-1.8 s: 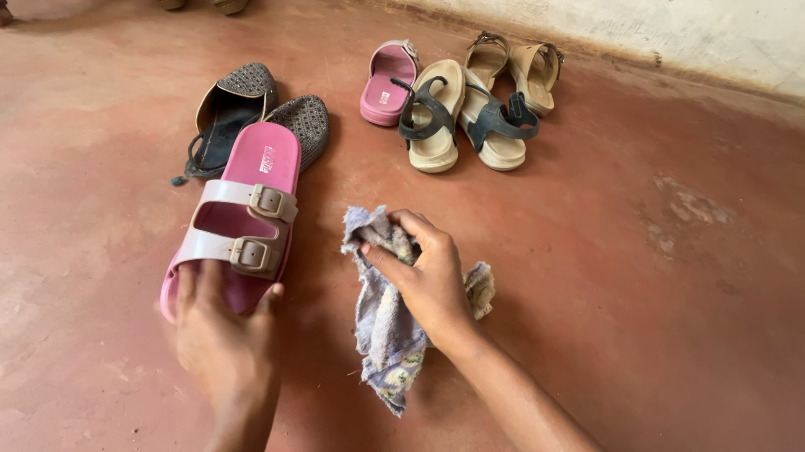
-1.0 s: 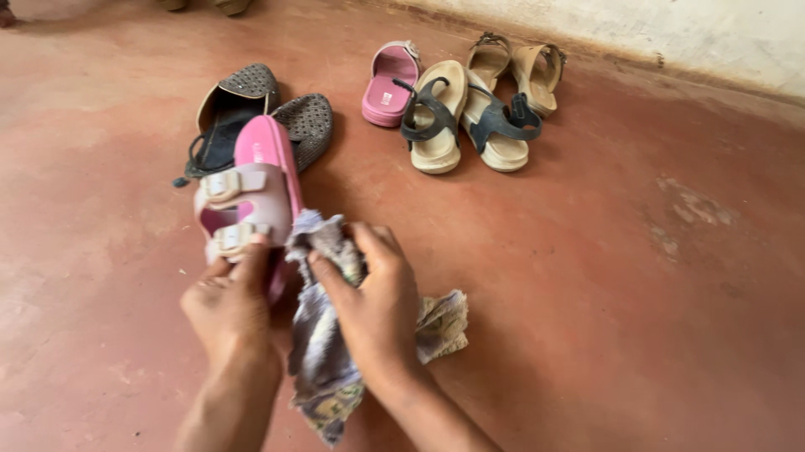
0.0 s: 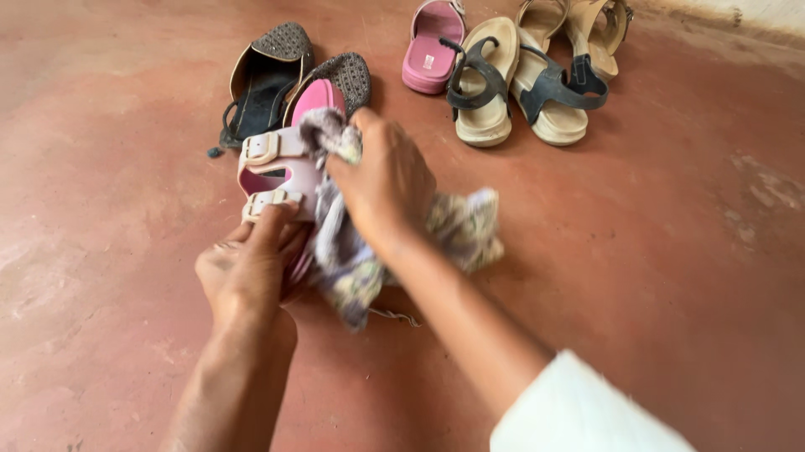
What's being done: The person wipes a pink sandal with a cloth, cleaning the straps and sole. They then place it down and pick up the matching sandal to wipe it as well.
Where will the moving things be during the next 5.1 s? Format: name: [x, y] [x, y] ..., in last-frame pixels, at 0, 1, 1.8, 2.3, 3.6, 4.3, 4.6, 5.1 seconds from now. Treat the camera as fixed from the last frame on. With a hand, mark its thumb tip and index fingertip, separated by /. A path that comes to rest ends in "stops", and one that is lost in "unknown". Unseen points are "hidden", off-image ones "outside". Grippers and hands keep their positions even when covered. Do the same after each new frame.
pink sandal with two buckled straps: [287, 176] [304, 148] [302, 204] [294, 211] [138, 102] [22, 77] [60, 118] [75, 112]
lavender patterned cloth: [352, 239] [373, 173] [374, 223] [329, 176] [248, 35] [133, 55] [209, 76] [353, 73]
left hand: [287, 206]/[291, 209] [355, 288]/[328, 235] [368, 283]/[302, 218] [364, 274]/[299, 213] [134, 133]/[160, 158] [45, 102]/[56, 108] [91, 144]/[91, 138] [204, 83]/[80, 60]
right hand: [331, 155]/[354, 135] [259, 214]/[232, 197] [333, 203]/[308, 182] [268, 147]/[249, 114] outside outside outside outside

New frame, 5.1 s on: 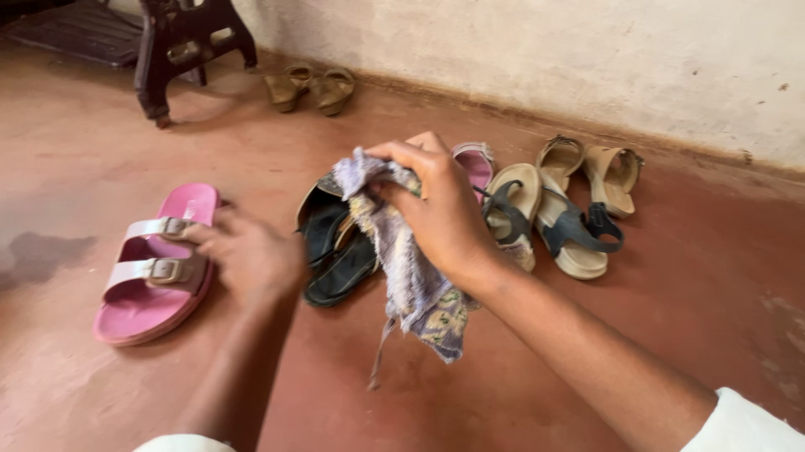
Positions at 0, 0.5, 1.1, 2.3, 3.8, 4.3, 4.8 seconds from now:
pink sandal with two buckled straps: [474, 167] [474, 167] [474, 167] [456, 187] [273, 272] [280, 290] [293, 298]
lavender patterned cloth: [405, 257] [538, 236] [712, 190] [546, 243] [410, 265] [497, 205] [439, 178]
pair of grey studded flats: [337, 245] [337, 245] [337, 245] [337, 245] [331, 235] [420, 188] [394, 209]
left hand: [283, 229]/[199, 217] [476, 262]/[464, 185] [556, 290]/[565, 206] [478, 172]/[470, 168] [288, 249]/[245, 227] [296, 263]/[259, 244] [241, 277]/[242, 274]
right hand: [376, 188]/[365, 152] [513, 163]/[513, 133] [631, 212]/[623, 202] [533, 195]/[515, 176] [368, 236]/[318, 227] [474, 182]/[444, 183] [390, 150]/[375, 128]

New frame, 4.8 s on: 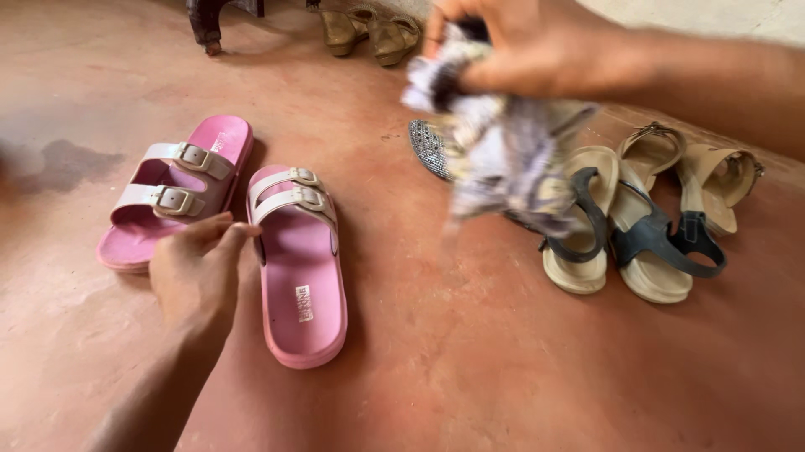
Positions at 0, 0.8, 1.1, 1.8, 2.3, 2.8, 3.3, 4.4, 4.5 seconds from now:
pink sandal with two buckled straps: [298, 261] [291, 214] [315, 214] [315, 236] [311, 239] [319, 259] [318, 238] [308, 271] [308, 272]
lavender patterned cloth: [503, 144] [304, 319] [307, 282] [304, 298] [378, 306] [312, 327] [367, 315] [366, 300] [366, 325]
left hand: [242, 226]/[245, 222] [242, 164]/[267, 158] [300, 175]/[301, 156] [299, 204]/[311, 176] [304, 211]/[314, 185] [309, 202]/[315, 181] [312, 202]/[318, 182] [290, 271]/[261, 206] [293, 264]/[262, 207]
right hand: [445, 95]/[431, 62] [248, 305]/[267, 238] [295, 317]/[288, 260] [281, 324]/[293, 286] [274, 274]/[301, 258] [297, 382]/[282, 326] [266, 320]/[300, 316] [363, 241]/[379, 258] [352, 261]/[360, 283]

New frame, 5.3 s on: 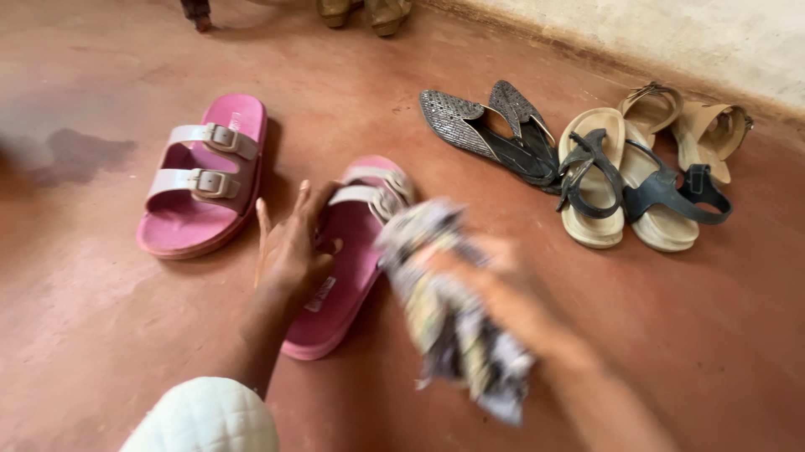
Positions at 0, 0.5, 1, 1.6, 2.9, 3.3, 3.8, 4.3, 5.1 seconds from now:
pink sandal with two buckled straps: [348, 254] [304, 273] [315, 270] [275, 234] [239, 209] [266, 210] [259, 200] [279, 214] [277, 217]
lavender patterned cloth: [450, 308] [375, 192] [373, 198] [404, 215] [322, 214] [393, 224] [332, 212] [442, 243] [423, 249]
left hand: [333, 244]/[330, 177] [322, 191]/[357, 221] [339, 209]/[347, 204] [324, 181]/[330, 189] [299, 226]/[306, 235] [307, 217]/[309, 236] [303, 225]/[313, 223] [301, 214]/[302, 239] [296, 211]/[294, 241]
right hand: [435, 256]/[426, 259] [365, 214]/[377, 181] [360, 197]/[369, 166] [381, 194]/[394, 156] [299, 217]/[253, 191] [398, 241]/[361, 204] [280, 200]/[259, 166] [442, 252]/[425, 207] [418, 282]/[384, 238]

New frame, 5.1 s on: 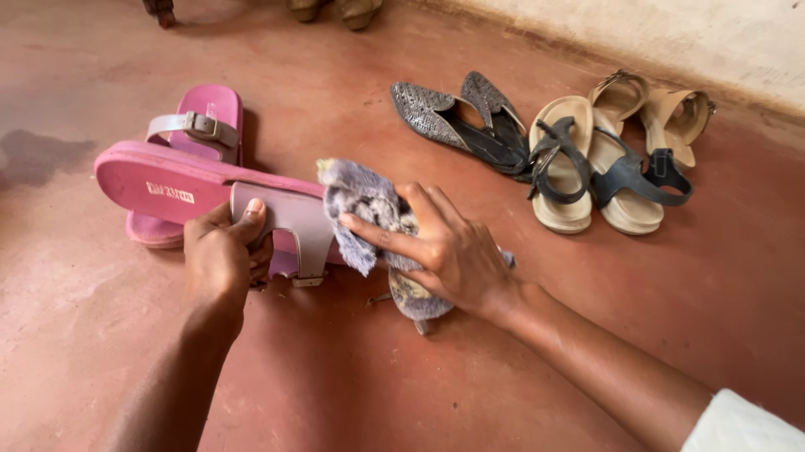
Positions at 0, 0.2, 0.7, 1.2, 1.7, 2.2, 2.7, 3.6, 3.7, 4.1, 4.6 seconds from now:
pink sandal with two buckled straps: [239, 207] [227, 213] [260, 226] [244, 237] [245, 235] [244, 239] [238, 236] [268, 239] [282, 233] [289, 222] [286, 253]
lavender patterned cloth: [384, 232] [393, 232] [385, 211] [392, 268] [405, 260] [392, 253] [373, 236] [430, 285] [394, 282] [369, 230] [336, 242]
left hand: [259, 201]/[258, 231] [250, 200]/[250, 225] [270, 172]/[257, 177] [303, 204]/[270, 171] [298, 206]/[275, 168] [294, 208]/[275, 175] [290, 202]/[272, 174] [321, 242]/[219, 206] [310, 219]/[247, 254] [313, 219]/[252, 240] [289, 212]/[292, 228]
right hand: [382, 265]/[342, 222] [396, 268]/[354, 217] [392, 235]/[361, 182] [371, 243]/[375, 218] [398, 255]/[365, 239] [387, 259]/[362, 237] [365, 195]/[374, 185] [449, 201]/[427, 217] [403, 212]/[404, 229] [362, 164]/[374, 154] [319, 208]/[338, 191]

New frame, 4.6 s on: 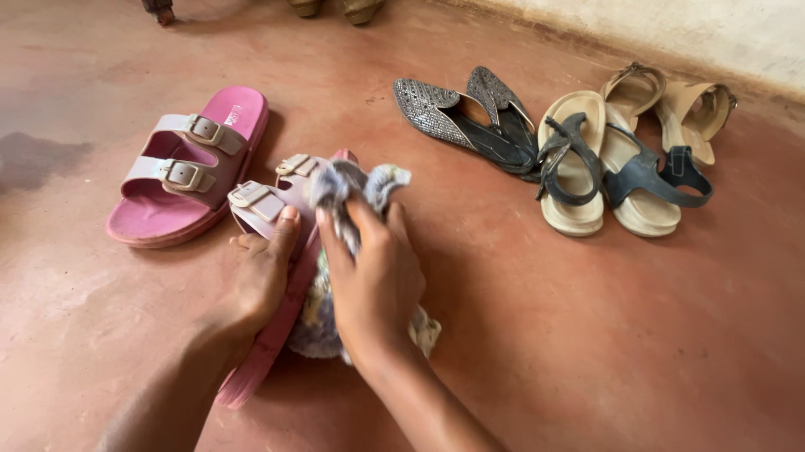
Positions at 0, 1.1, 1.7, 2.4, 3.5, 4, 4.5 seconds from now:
pink sandal with two buckled straps: [287, 257] [290, 265] [279, 251] [272, 227] [274, 227] [277, 261] [282, 232]
lavender patterned cloth: [337, 251] [345, 268] [318, 331] [279, 298] [286, 310] [345, 219] [280, 303]
left hand: [290, 216]/[294, 231] [292, 213]/[241, 213] [264, 273]/[234, 223] [270, 354]/[244, 334] [286, 348]/[253, 331] [298, 354]/[253, 305] [281, 365]/[259, 360]
right hand: [319, 215]/[339, 196] [335, 242]/[340, 204] [300, 310]/[299, 263] [280, 324]/[237, 282] [302, 312]/[238, 284] [332, 191]/[318, 156] [270, 351]/[234, 297]

